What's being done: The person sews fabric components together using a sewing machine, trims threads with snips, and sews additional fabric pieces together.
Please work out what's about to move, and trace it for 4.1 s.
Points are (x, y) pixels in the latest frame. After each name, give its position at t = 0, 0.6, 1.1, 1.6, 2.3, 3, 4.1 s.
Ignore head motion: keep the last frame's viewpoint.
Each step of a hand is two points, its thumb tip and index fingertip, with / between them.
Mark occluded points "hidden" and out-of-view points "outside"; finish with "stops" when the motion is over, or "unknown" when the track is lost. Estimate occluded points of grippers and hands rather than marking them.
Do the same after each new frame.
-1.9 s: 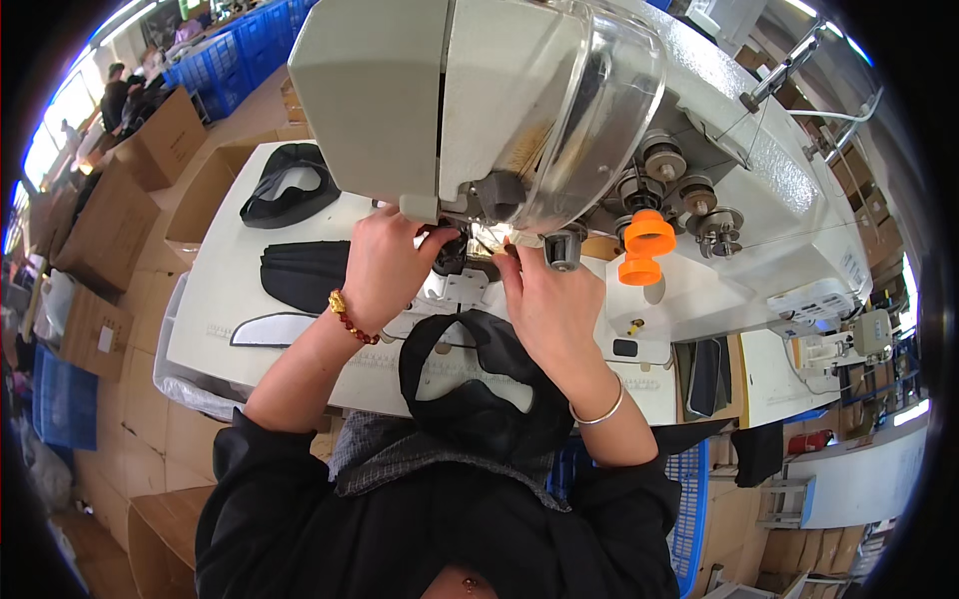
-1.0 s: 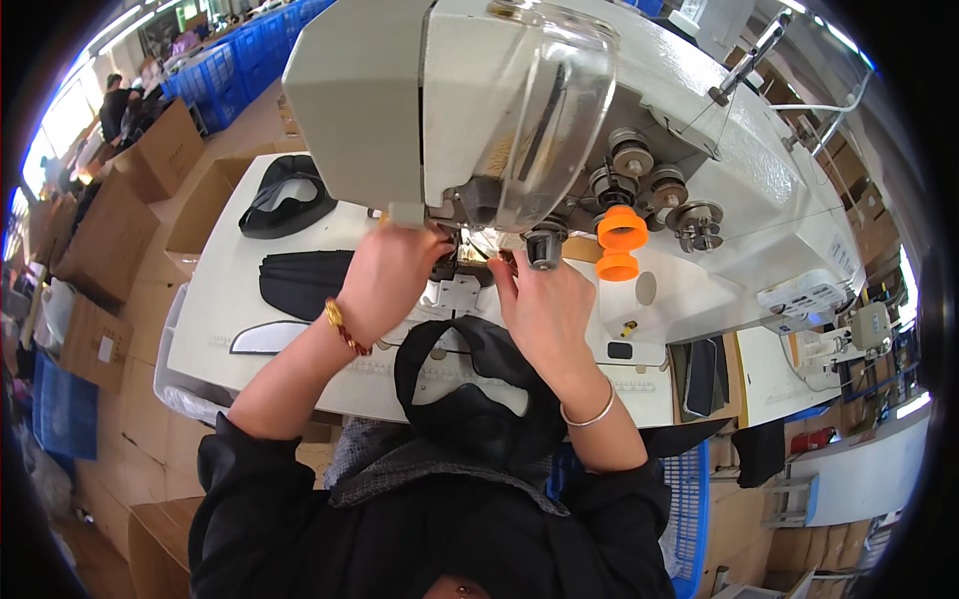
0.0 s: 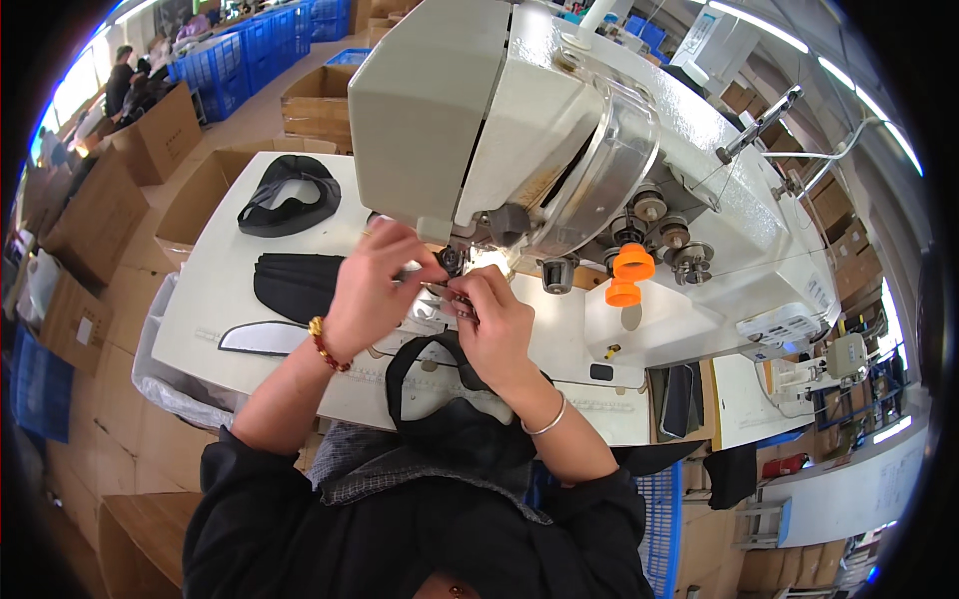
metal thread snips: (456, 299) (479, 346) (584, 369) (586, 379) stops
black ring-shaped shoe upper: (289, 196) (289, 196) (289, 196) (290, 188) (306, 227) (268, 256) (283, 261)
left hand: (431, 273)/(426, 270) (414, 298)/(429, 278) (315, 318)/(316, 302) (280, 225)/(276, 205) (308, 314)/(290, 294) (267, 289)/(278, 273) (282, 295)/(295, 269)
right hand: (463, 302)/(456, 285) (484, 349)/(487, 333) (580, 375)/(593, 360) (460, 395)/(467, 351) (463, 384)/(466, 357) (460, 386)/(468, 354) (480, 381)/(468, 353)

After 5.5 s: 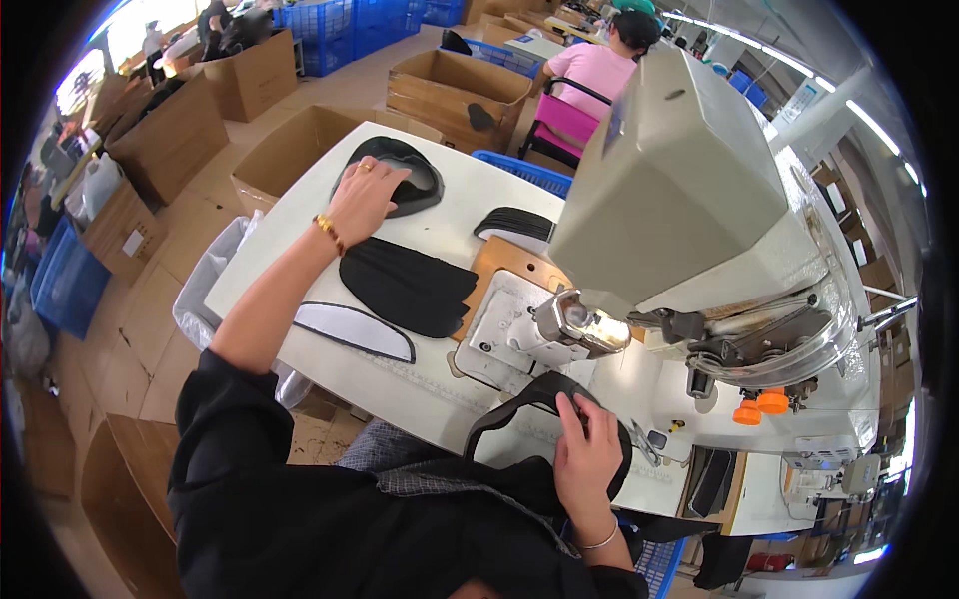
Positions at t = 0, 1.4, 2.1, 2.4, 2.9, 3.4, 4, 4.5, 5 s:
black ring-shaped shoe upper: (545, 442) (552, 364) (549, 367) (572, 372) (558, 371) (562, 368) (576, 364) (556, 363) (544, 363)
black ring-shaped shoe upper: (393, 177) (475, 197) stops
left hand: (395, 208)/(402, 190) (543, 374)/(564, 353) (536, 370)/(555, 345) (547, 372)/(565, 345) (550, 367)/(559, 349) (549, 361)/(558, 345) (563, 356)/(566, 339) (541, 353)/(565, 336) (508, 344)/(559, 342)
right hand: (569, 433)/(563, 397) (566, 397)/(568, 378) (559, 399)/(561, 377) (569, 420)/(594, 384) (571, 390)/(578, 367) (574, 385)/(579, 369) (597, 392)/(605, 371) (571, 388)/(575, 376) (584, 386)/(580, 367)

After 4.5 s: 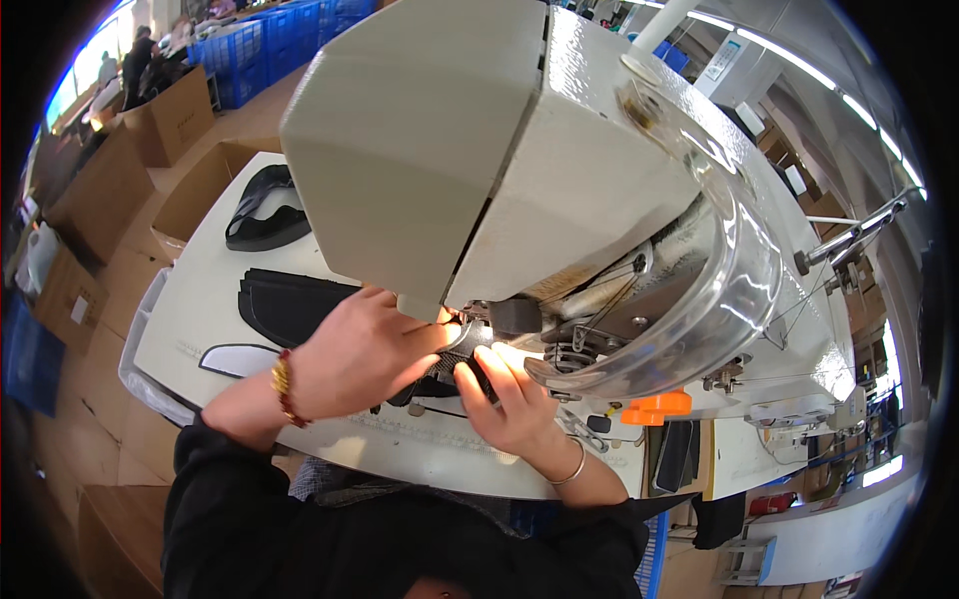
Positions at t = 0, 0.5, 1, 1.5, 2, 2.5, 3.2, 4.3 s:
black ring-shaped shoe upper: (442, 367) (425, 369) (428, 369) (428, 370) (441, 381) (457, 382) (430, 390) (445, 381)
left hand: (422, 358)/(441, 337) (377, 356)/(431, 345) (382, 374)/(430, 358) (380, 379)/(430, 356) (424, 393)/(442, 352) (448, 375)/(457, 336) (398, 389)/(437, 380) (408, 407)/(428, 393)
right hand: (469, 389)/(467, 376) (485, 385)/(470, 366) (482, 386)/(470, 367) (484, 384)/(473, 361) (458, 417)/(456, 387) (465, 384)/(464, 408) (449, 403)/(452, 386) (437, 417)/(443, 434)

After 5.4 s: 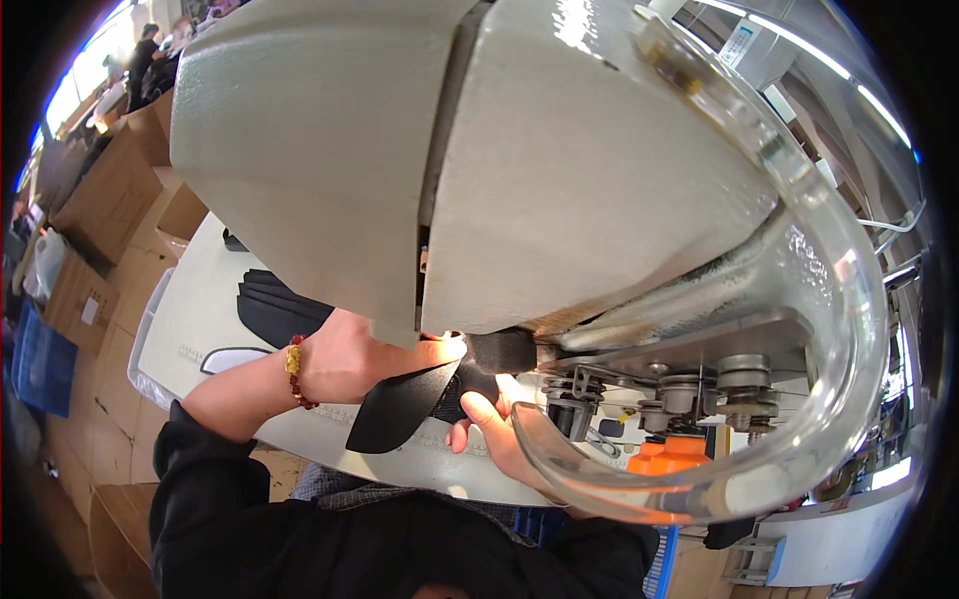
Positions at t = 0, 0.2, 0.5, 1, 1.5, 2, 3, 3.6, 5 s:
black ring-shaped shoe upper: (435, 392) (436, 392) (441, 385) (448, 373) (434, 394) (437, 379) (436, 374) (439, 370) (455, 392)
left hand: (433, 368)/(457, 352) (445, 363)/(463, 339) (419, 370)/(443, 347) (431, 364)/(436, 341) (423, 372)/(430, 359) (422, 365)/(431, 352) (403, 365)/(421, 352) (418, 362)/(428, 341) (435, 366)/(420, 351)
right hand: (459, 394)/(456, 409) (485, 395)/(482, 381) (531, 396)/(529, 374) (498, 385)/(484, 357) (489, 391)/(494, 373) (489, 384)/(486, 354) (487, 370)/(487, 370) (461, 406)/(476, 397) (458, 428)/(451, 391)

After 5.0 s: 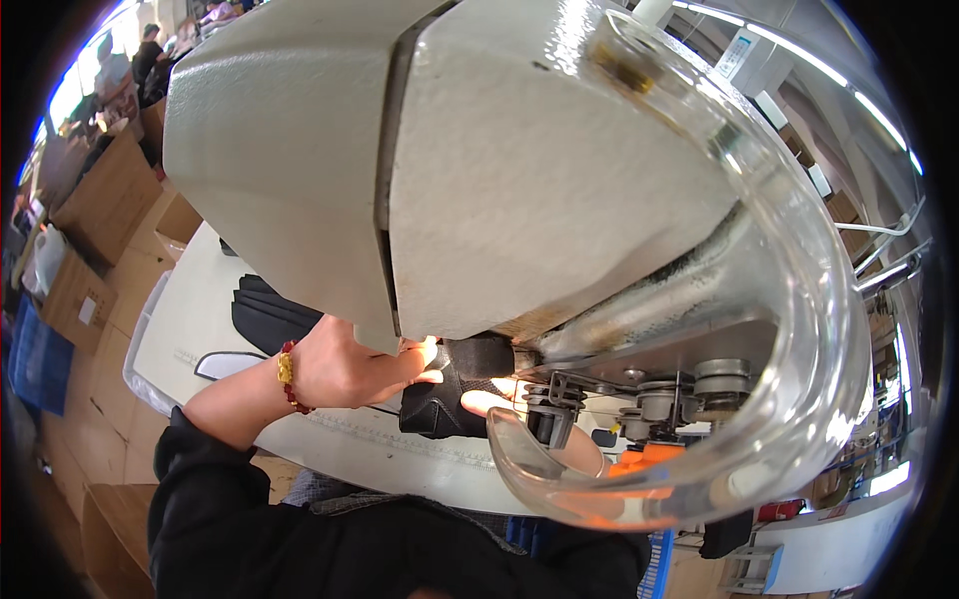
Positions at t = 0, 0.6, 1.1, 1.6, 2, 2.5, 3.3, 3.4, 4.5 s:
metal thread snips: hidden hidden hidden hidden hidden hidden (582, 434) (578, 434) (208, 476)
black ring-shaped shoe upper: (445, 398) (467, 394) (451, 362) (445, 351) (440, 349) (360, 295) (207, 302) (204, 306) (161, 374)
left hand: (426, 372)/(410, 357) (422, 362)/(424, 352) (426, 346)/(413, 281) (423, 343)/(419, 319) (422, 326)/(427, 295) (365, 269)/(374, 219) (141, 321)/(163, 281) (135, 326)/(155, 288) (117, 355)/(145, 308)
right hand: (448, 435)/(441, 398) (492, 416)/(496, 392) (460, 401)/(458, 385) (502, 391)/(495, 375) (523, 389)/(515, 373) (530, 383)/(504, 359) (585, 441)/(587, 430) (586, 440)/(587, 430) (229, 471)/(209, 468)

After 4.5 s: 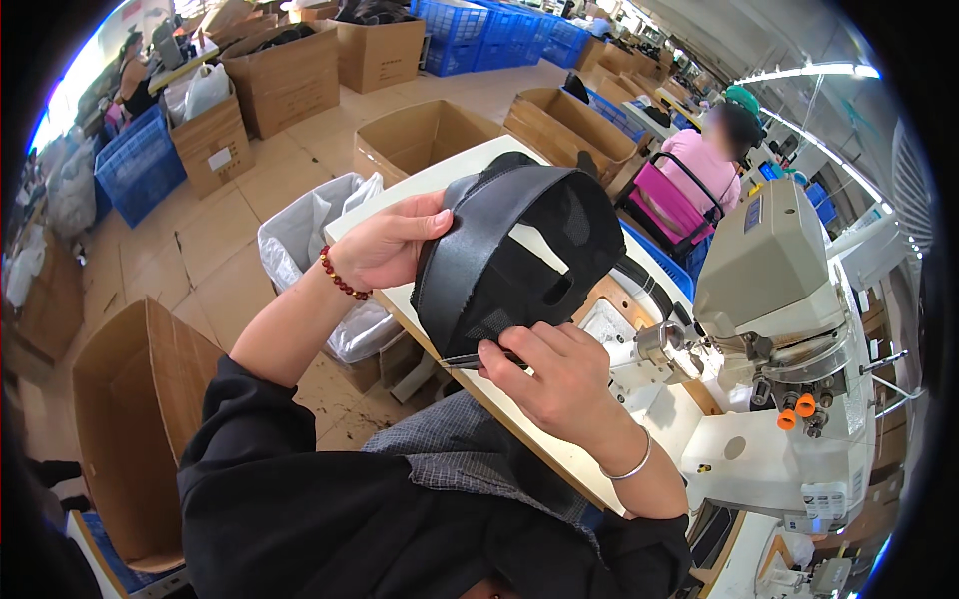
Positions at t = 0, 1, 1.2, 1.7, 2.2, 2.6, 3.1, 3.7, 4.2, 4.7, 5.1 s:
metal thread snips: (477, 361) (491, 355) (498, 353) (511, 346) (498, 360) (516, 423) (648, 492) (664, 485) (570, 423) (590, 403) (559, 432)
black ring-shaped shoe upper: (512, 258) (504, 242) (504, 239) (506, 232) (509, 231) (491, 53) (528, 177) stops
curved black piece with white lining: (643, 301) (643, 301) (643, 301) (643, 301) (643, 301) (643, 301) (643, 301) (591, 301) (690, 391) (650, 406) (681, 407)
left hand: (447, 211)/(491, 198) (453, 192)/(485, 182) (450, 189)/(485, 177) (447, 186)/(483, 173) (456, 188)/(487, 179) (491, 128)/(486, 114) (518, 212)/(517, 196) (448, 308)/(456, 278) (498, 378)/(519, 354) (548, 382)/(557, 367) (545, 379)/(558, 338)
right hand: (502, 366)/(496, 354) (521, 357)/(523, 359) (529, 355)/(526, 356) (528, 352)/(534, 347) (524, 368)/(520, 362) (520, 434)/(531, 421) (640, 491)/(649, 485) (667, 489)/(664, 488) (549, 412)/(547, 414) (603, 402)/(581, 395) (571, 417)/(563, 389)

